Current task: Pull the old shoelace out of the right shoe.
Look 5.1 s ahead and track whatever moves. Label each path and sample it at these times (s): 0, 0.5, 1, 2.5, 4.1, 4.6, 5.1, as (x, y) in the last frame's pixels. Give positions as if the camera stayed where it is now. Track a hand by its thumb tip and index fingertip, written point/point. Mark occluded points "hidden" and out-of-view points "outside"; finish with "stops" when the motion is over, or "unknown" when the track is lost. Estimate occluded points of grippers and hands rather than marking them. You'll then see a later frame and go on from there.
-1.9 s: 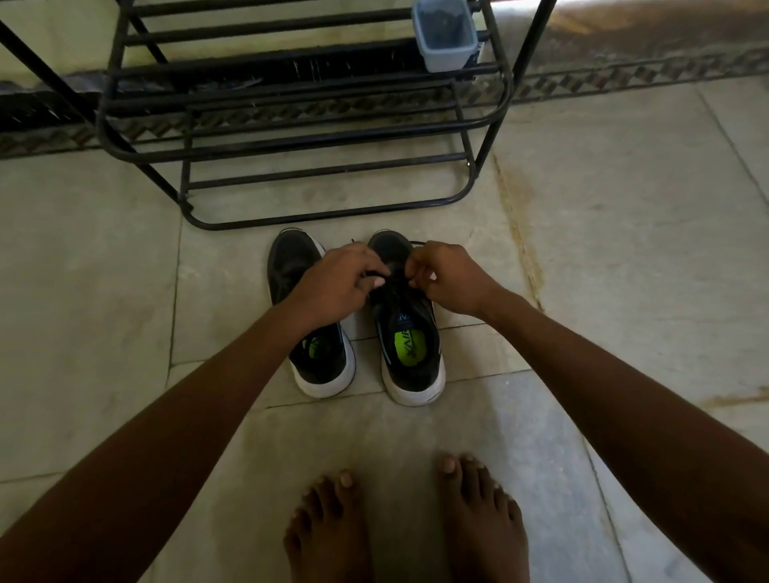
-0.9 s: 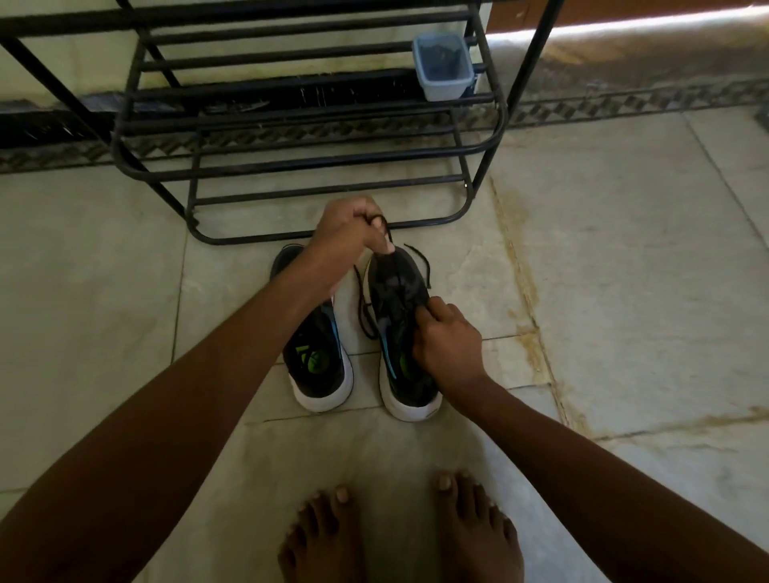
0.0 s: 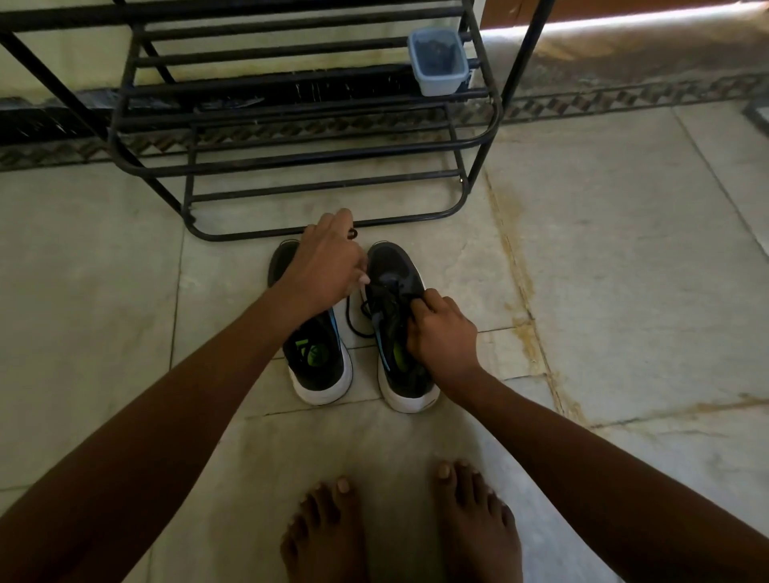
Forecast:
black shoelace: (361, 279) (344, 256) (386, 295) (422, 281) (442, 264) (419, 275) (542, 317)
left hand: (373, 278)/(367, 267) (323, 179)/(328, 202) (391, 329)/(378, 259) (405, 338)/(381, 261) stops
right hand: (411, 324)/(419, 316) (409, 321)/(417, 315) (406, 293)/(397, 289) (426, 284)/(434, 284) (458, 215)/(453, 246) (412, 279)/(425, 288) (481, 288)/(499, 301)

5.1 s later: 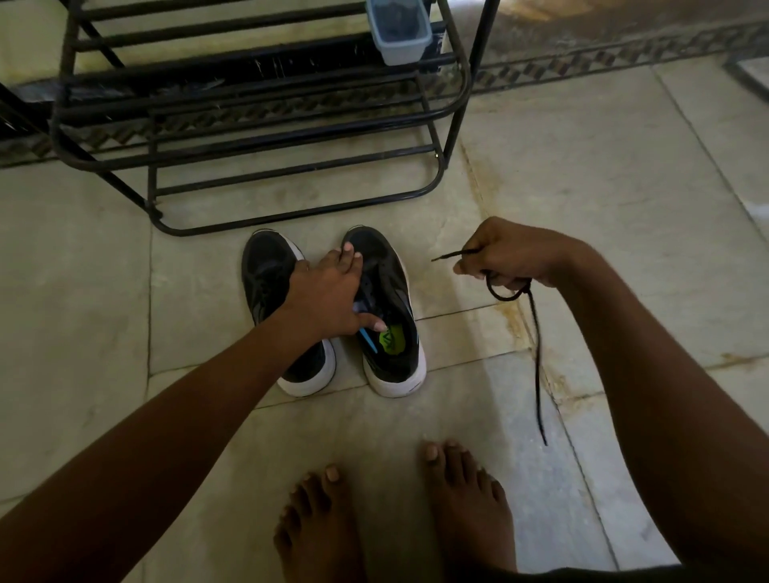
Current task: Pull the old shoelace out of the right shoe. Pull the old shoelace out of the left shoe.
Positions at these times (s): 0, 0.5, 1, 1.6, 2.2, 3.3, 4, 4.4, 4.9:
black shoelace: (519, 292) (505, 240) (493, 292) (501, 281) (519, 284) stops
black shoelace: (270, 290) (270, 290) (270, 290) (270, 290) (270, 290) (309, 304) (305, 309) (308, 308) (300, 310)
left hand: (385, 324)/(357, 247) (385, 323)/(357, 246) (386, 323)/(358, 247) (387, 323)/(360, 246) (372, 311)/(348, 252) (291, 330)/(288, 308) (276, 331)/(273, 320) (277, 332)/(275, 321) (282, 334)/(274, 315)
right hand: (458, 267)/(476, 278) (481, 186)/(489, 213) (492, 304)/(489, 292) (493, 288)/(496, 292) (391, 282)/(393, 277) (321, 310)/(308, 308) (319, 313)/(309, 316) (311, 312)/(315, 307) (308, 308)/(301, 310)

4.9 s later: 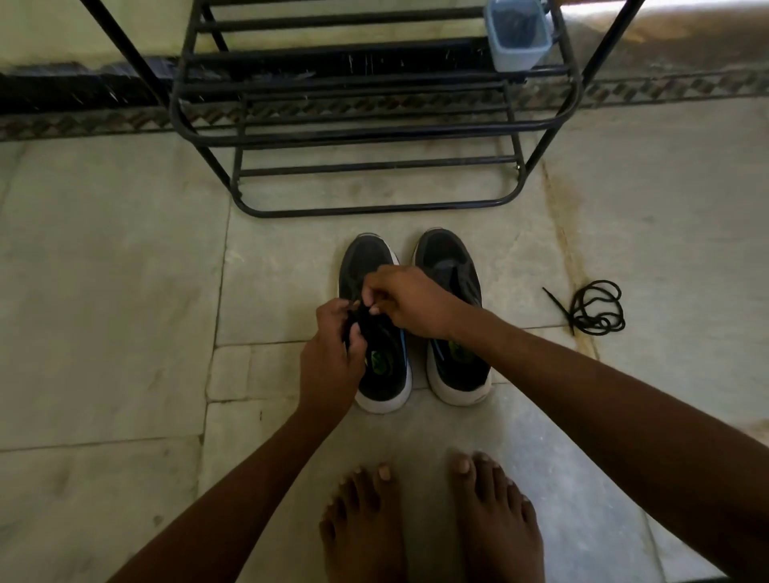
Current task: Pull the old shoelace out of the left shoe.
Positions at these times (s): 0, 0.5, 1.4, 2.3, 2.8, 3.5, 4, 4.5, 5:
black shoelace: (364, 304) (370, 301) (373, 302) (395, 280) (397, 267) (408, 273) (378, 292) (361, 287) (373, 285)
left hand: (354, 325)/(348, 305) (359, 324)/(359, 307) (361, 321)/(359, 307) (364, 321)/(357, 308) (361, 321)/(356, 305) (368, 318)/(367, 297) (362, 295)/(361, 300) (346, 280)/(358, 287) (373, 303)/(384, 275)
right hand: (380, 303)/(373, 304) (385, 300)/(384, 285) (377, 288)/(375, 294) (406, 246)/(405, 265) (420, 225)/(416, 254) (419, 260)/(429, 277) (388, 344)/(390, 332) stops

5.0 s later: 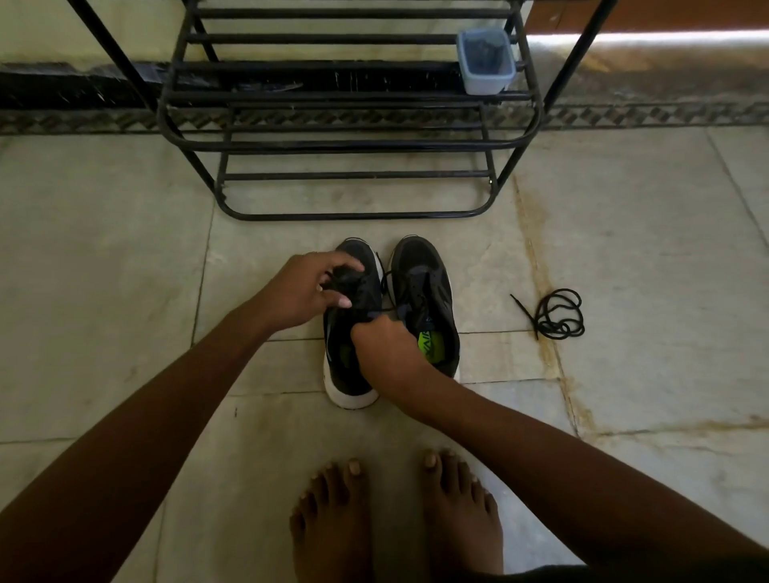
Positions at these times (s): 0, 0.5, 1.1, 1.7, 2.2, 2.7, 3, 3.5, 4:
black shoelace: (351, 288) (339, 285) (338, 291) (319, 313) (355, 295) (352, 299) (350, 299) (354, 299) (367, 296)
left hand: (348, 305)/(359, 278) (321, 255)/(329, 265) (336, 278)/(333, 273) (303, 302)/(297, 315) (352, 316)/(339, 300) (341, 312)/(338, 292) (341, 313)/(339, 297) (335, 313)/(338, 300) (352, 332)/(338, 304)
right hand: (365, 343)/(363, 336) (367, 343)/(365, 333) (371, 340)/(369, 331) (366, 343)/(369, 333) (372, 289)/(363, 287) (364, 301)/(357, 299) (368, 299)/(359, 301) (363, 299)/(360, 295) (384, 295)/(377, 286)

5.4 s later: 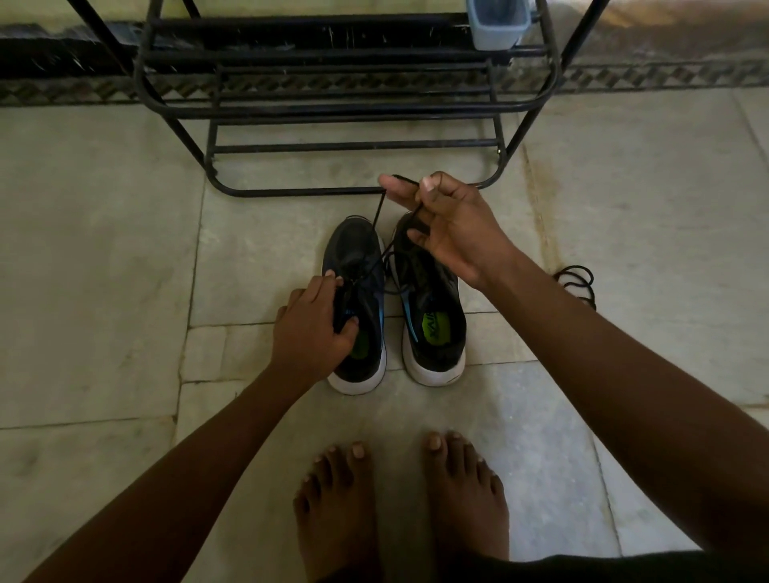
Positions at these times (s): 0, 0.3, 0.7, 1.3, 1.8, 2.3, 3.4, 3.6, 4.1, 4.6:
black shoelace: (384, 240) (387, 242) (383, 260) (370, 267) (380, 260) (362, 275) (363, 273) (359, 272) stops
left hand: (356, 317)/(335, 280) (356, 318)/(337, 281) (356, 318)/(335, 281) (355, 315)/(335, 282) (356, 315)/(336, 283) (342, 280)/(349, 272) (351, 275)/(356, 267) (345, 266)/(346, 267) (349, 270)/(339, 286) (349, 266)/(345, 267)
right hand: (416, 186)/(426, 201) (412, 189)/(416, 202) (385, 264)/(390, 255) (365, 242)/(367, 259) (381, 191)/(383, 215) (391, 271)/(397, 255) (373, 320)/(385, 291) (376, 349)/(390, 322) (374, 333)/(387, 308) (375, 312)/(385, 285)

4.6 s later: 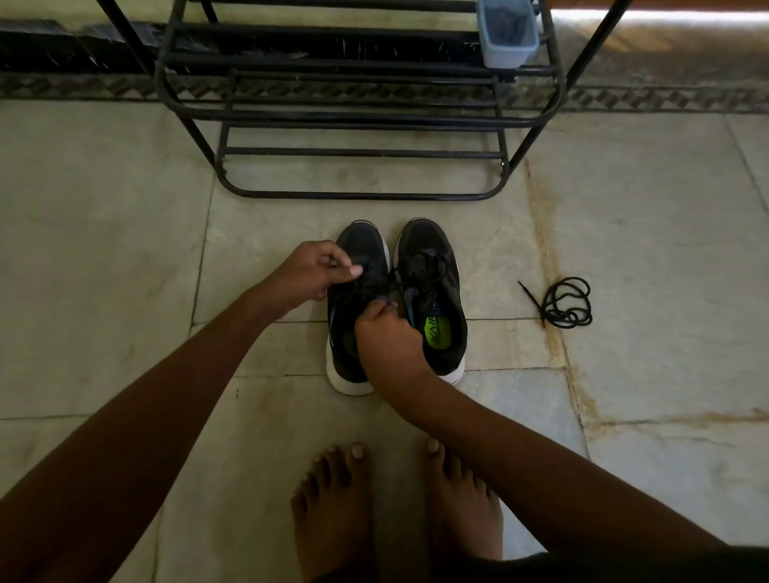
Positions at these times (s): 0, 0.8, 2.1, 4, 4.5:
black shoelace: (359, 276) (350, 275) (315, 278) (365, 282) (360, 284)
left hand: (355, 269)/(351, 270) (345, 274)/(347, 271) (299, 300)/(293, 306) (359, 306)/(339, 268) (362, 305)/(341, 273)
right hand: (379, 315)/(390, 289) (376, 320)/(387, 291) (369, 328)/(369, 315) (387, 280)/(390, 277) (364, 278)/(380, 281)

